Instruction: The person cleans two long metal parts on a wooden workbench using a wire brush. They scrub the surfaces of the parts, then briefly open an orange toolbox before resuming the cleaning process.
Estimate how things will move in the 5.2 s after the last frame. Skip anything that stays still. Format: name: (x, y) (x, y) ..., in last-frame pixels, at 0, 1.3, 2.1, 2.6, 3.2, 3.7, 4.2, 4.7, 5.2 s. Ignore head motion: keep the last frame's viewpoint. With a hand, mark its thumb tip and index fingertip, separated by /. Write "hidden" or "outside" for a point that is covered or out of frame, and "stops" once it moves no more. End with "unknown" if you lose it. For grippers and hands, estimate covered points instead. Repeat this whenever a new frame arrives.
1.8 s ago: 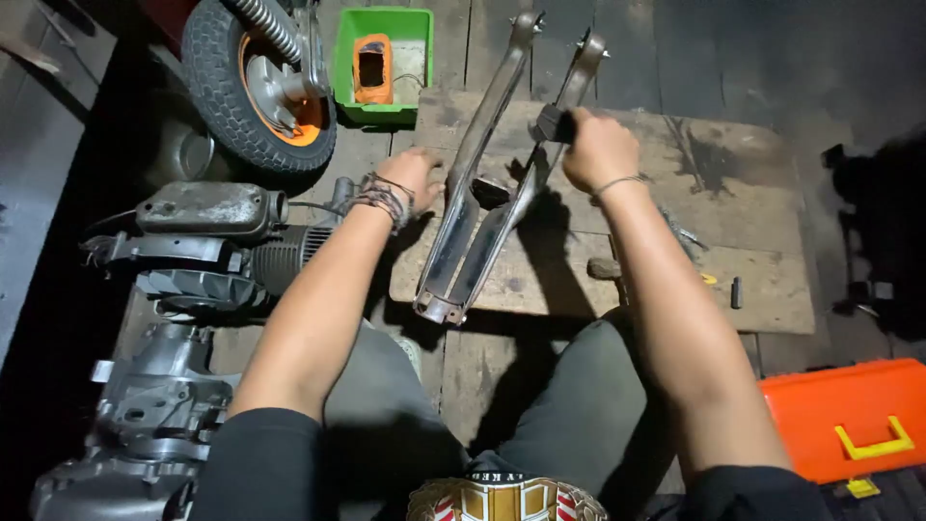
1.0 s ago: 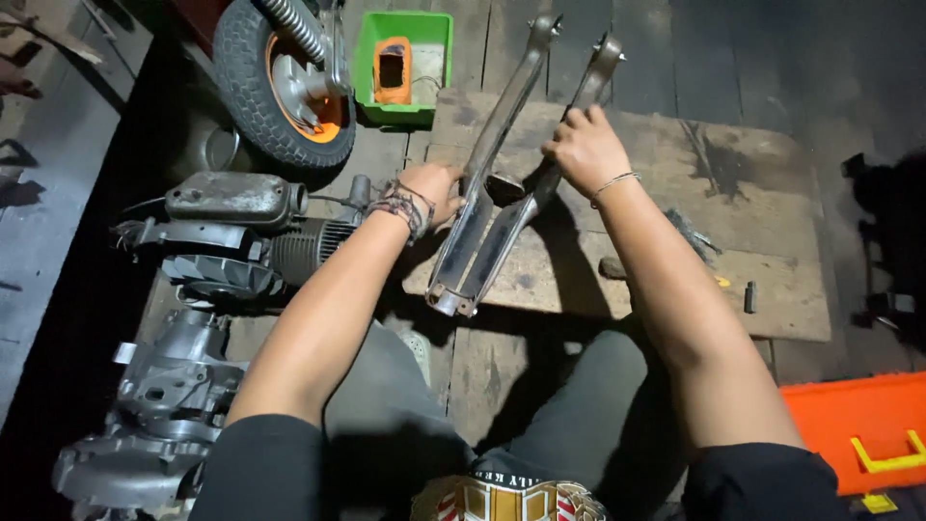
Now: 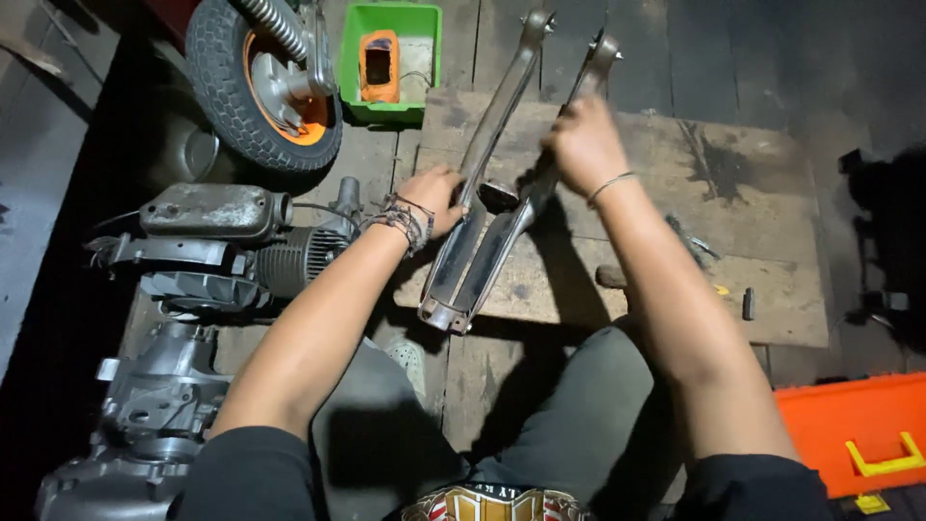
black wire brush: (544, 162) (515, 166) (555, 157) (551, 155) (496, 172) (498, 170) (503, 179) (514, 183) (505, 177)
left hand: (467, 208)/(461, 184) (460, 216)/(462, 178) (458, 224)/(456, 185) (457, 214)/(456, 199) (461, 211)/(466, 179) (458, 211)/(471, 176) (448, 221)/(468, 177) (462, 212)/(469, 179) (466, 258)/(476, 236)
right hand: (547, 137)/(549, 150) (540, 155)/(543, 161) (585, 171)/(581, 166) (565, 161)/(580, 182) (519, 194)/(519, 180) (525, 188)/(519, 175) (531, 194)/(522, 183) (544, 199)/(539, 193) (535, 199)/(524, 178)

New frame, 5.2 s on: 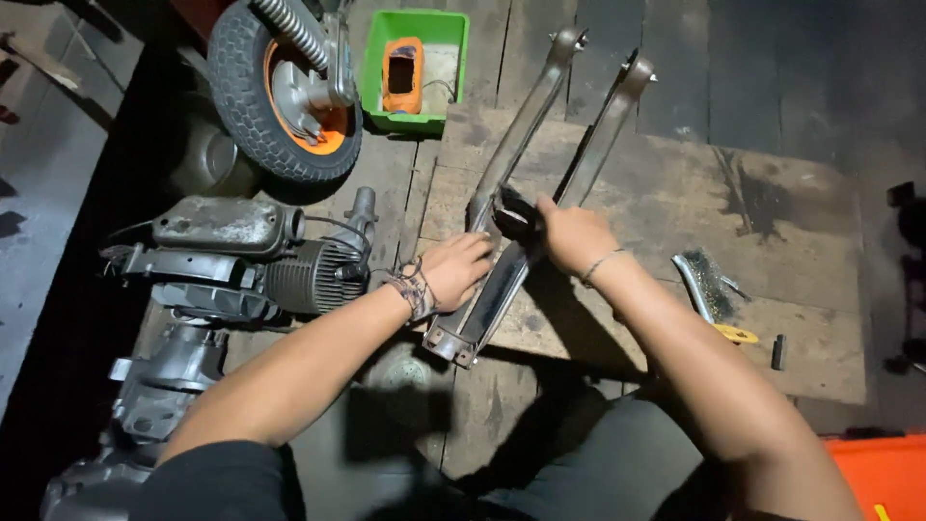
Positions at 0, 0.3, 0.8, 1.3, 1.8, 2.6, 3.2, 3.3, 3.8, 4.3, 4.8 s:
black wire brush: (522, 207) (525, 208) (507, 211) (505, 200) (524, 208) (534, 182) (519, 211) (516, 202) (517, 225) (547, 186) (517, 208)
right hand: (553, 232)/(543, 208) (557, 229)/(548, 210) (536, 219)/(531, 210) (534, 218)/(531, 208) (555, 224)/(545, 206) (560, 206)/(558, 196) (541, 223)/(545, 212) (538, 223)/(542, 213) (535, 219)/(530, 209) (575, 194)/(571, 182) (540, 218)/(538, 206)

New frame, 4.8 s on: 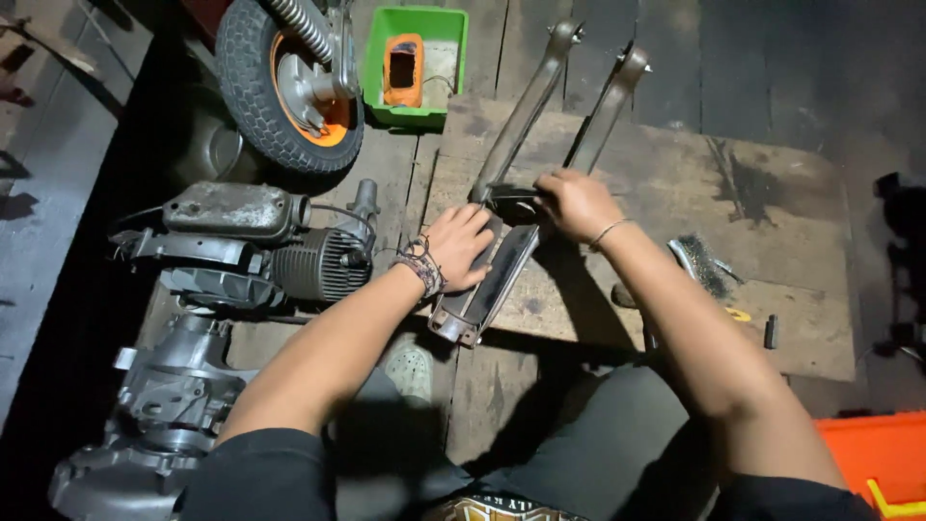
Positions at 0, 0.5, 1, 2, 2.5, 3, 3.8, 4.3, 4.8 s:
black wire brush: (518, 194) (599, 164) (565, 170) (591, 157) (585, 186) (580, 232) (590, 177) (577, 191) (610, 145)
left hand: (485, 269)/(481, 241) (488, 267)/(486, 237) (476, 233)/(477, 209) (486, 225)/(481, 225) (484, 223)/(481, 223) (485, 240)/(487, 215) (515, 239)/(516, 193) (515, 214)/(507, 190) (513, 208)/(505, 186)
right hand: (540, 204)/(538, 192) (603, 175)/(606, 190) (578, 179)/(591, 192) (595, 177)/(611, 180) (600, 211)/(607, 214) (601, 250)/(592, 237) (605, 190)/(603, 185) (593, 202)/(587, 198) (616, 166)/(621, 157)

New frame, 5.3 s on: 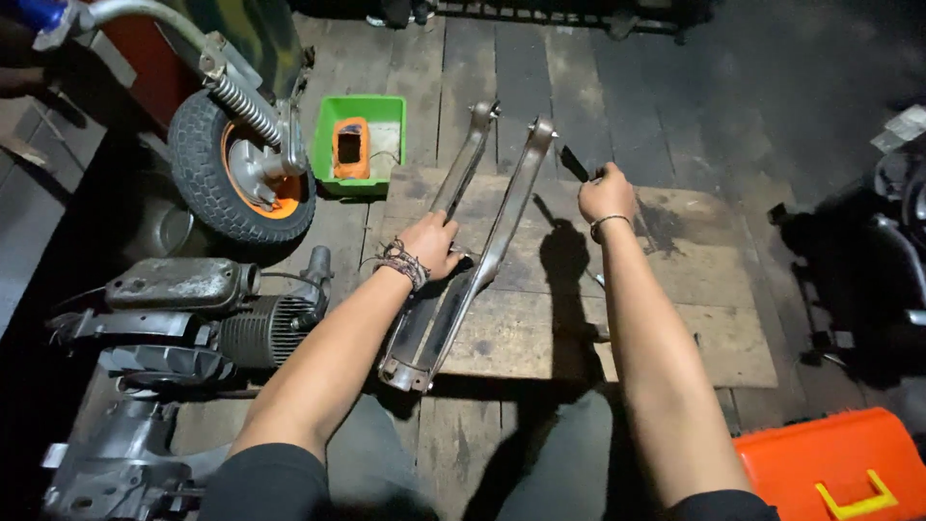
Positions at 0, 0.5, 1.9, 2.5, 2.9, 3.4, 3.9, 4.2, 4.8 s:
black wire brush: (576, 166) (531, 177) (475, 149) (445, 233) (530, 223) (469, 266) (540, 252) (550, 237) (542, 239)
left hand: (458, 258)/(449, 236) (460, 253)/(455, 216) (426, 261)/(417, 243) (403, 241)/(397, 228) (389, 261)/(389, 246) (416, 265)/(412, 237) (403, 262)/(396, 240) (437, 276)/(433, 252) (418, 269)/(412, 251)
right hand: (585, 186)/(593, 179) (548, 185)/(542, 179) (489, 154)/(490, 149) (475, 241)/(460, 229) (553, 235)/(545, 223) (498, 277)/(493, 265) (562, 274)/(561, 268) (571, 266)/(569, 250) (563, 263)/(565, 251)

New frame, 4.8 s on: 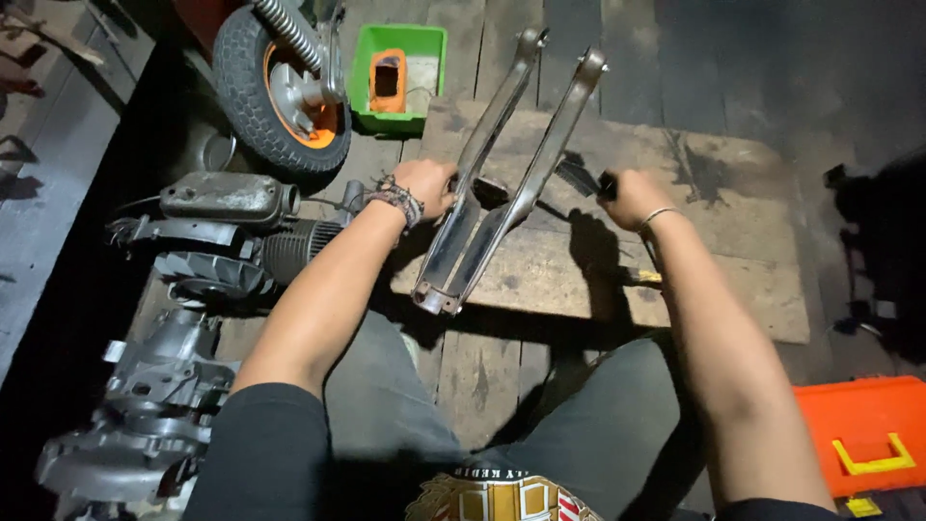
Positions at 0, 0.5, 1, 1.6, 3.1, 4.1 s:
forked metal swingarm: (489, 194) (492, 196) (490, 198) (493, 184) (450, 193) (453, 195)
black wire brush: (582, 177) (578, 181) (577, 185) (630, 187) (615, 178) (512, 173)
left hand: (454, 197)/(449, 179) (454, 200)/(444, 184) (461, 203)/(461, 176) (538, 213)/(537, 153) (480, 223)/(508, 174) (483, 242)/(503, 182)
right hand: (601, 202)/(603, 191) (598, 203)/(598, 195) (599, 206)/(597, 195) (648, 213)/(652, 192) (630, 203)/(637, 190) (533, 212)/(518, 169)

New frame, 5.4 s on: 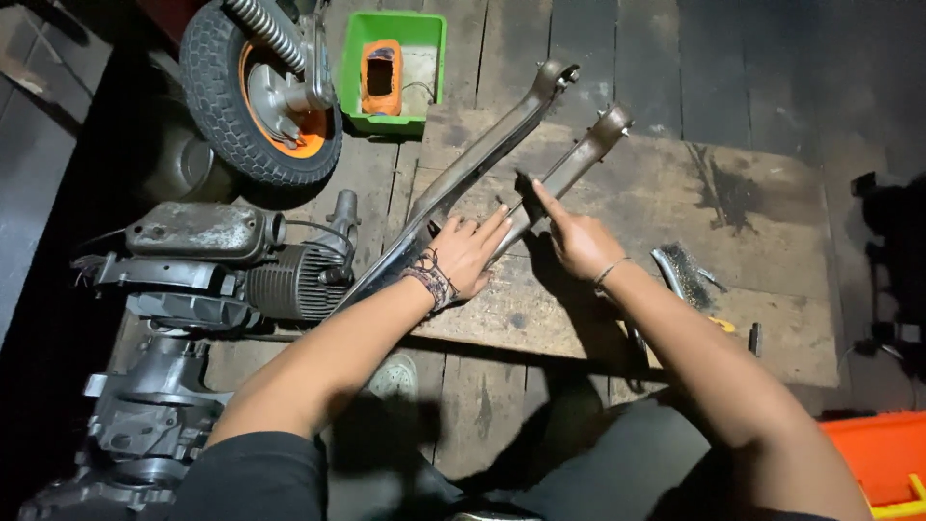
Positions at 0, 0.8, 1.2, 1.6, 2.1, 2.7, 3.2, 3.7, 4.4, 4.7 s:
black wire brush: (530, 195) (524, 191) (528, 199) (517, 197) (520, 196) (524, 203) (515, 199) (524, 204) (582, 166) (576, 161)
right hand: (556, 235)/(537, 185) (547, 239)/(529, 187) (555, 243)/(536, 191) (541, 243)/(521, 190) (545, 243)/(526, 190) (551, 248)/(531, 193) (541, 246)/(521, 193) (554, 242)/(530, 198) (588, 215)/(582, 160) (597, 203)/(588, 168)

